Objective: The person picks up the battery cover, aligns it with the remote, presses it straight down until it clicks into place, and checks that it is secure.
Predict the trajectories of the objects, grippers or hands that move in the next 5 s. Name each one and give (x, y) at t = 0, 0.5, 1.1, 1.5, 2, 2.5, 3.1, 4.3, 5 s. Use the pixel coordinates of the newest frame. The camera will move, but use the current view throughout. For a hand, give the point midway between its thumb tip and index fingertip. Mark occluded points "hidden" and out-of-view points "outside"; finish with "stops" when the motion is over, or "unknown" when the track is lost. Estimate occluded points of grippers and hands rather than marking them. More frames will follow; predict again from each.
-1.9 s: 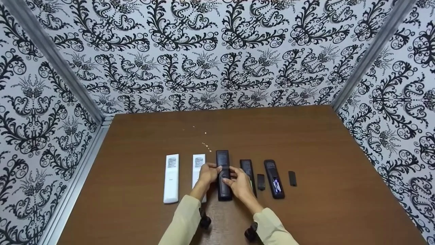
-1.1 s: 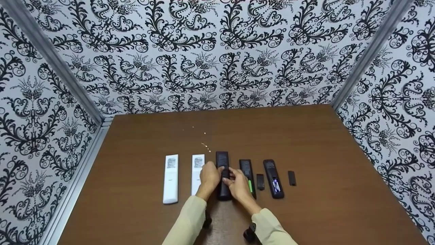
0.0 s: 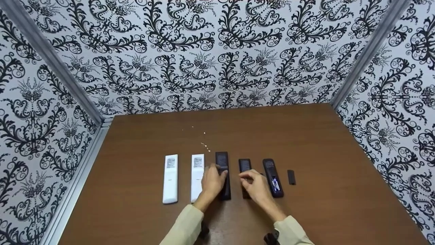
black rectangular battery cover: (260, 180) (260, 180) (260, 179) (259, 179) (262, 177) (259, 176) (249, 185) stops
left hand: (225, 172) (244, 170) (248, 170) (248, 170) (247, 170) stops
right hand: (242, 180) (257, 186) (261, 190) (260, 189) (264, 182) (261, 173) (250, 178) (249, 178) (252, 175)

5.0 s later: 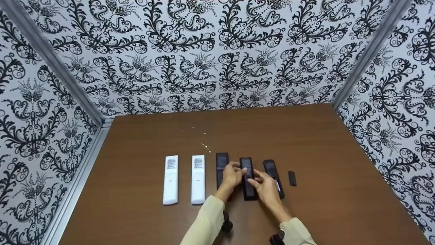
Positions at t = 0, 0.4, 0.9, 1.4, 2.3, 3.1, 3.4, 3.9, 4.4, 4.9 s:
left hand: (245, 169) (245, 169) (245, 169) (248, 172) (270, 170) stops
right hand: (252, 176) (253, 176) (252, 177) (252, 178) (295, 179) (292, 186) (292, 186) (291, 180) (292, 181) (287, 176)

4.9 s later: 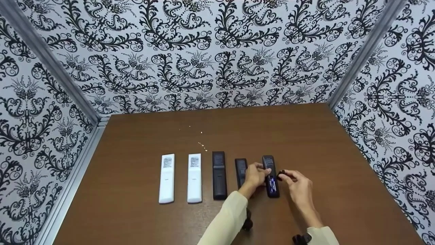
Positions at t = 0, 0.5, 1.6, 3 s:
narrow black battery cover: (281, 176) (273, 181) (272, 183) hidden
right hand: (283, 174) (275, 177) (273, 179) unknown

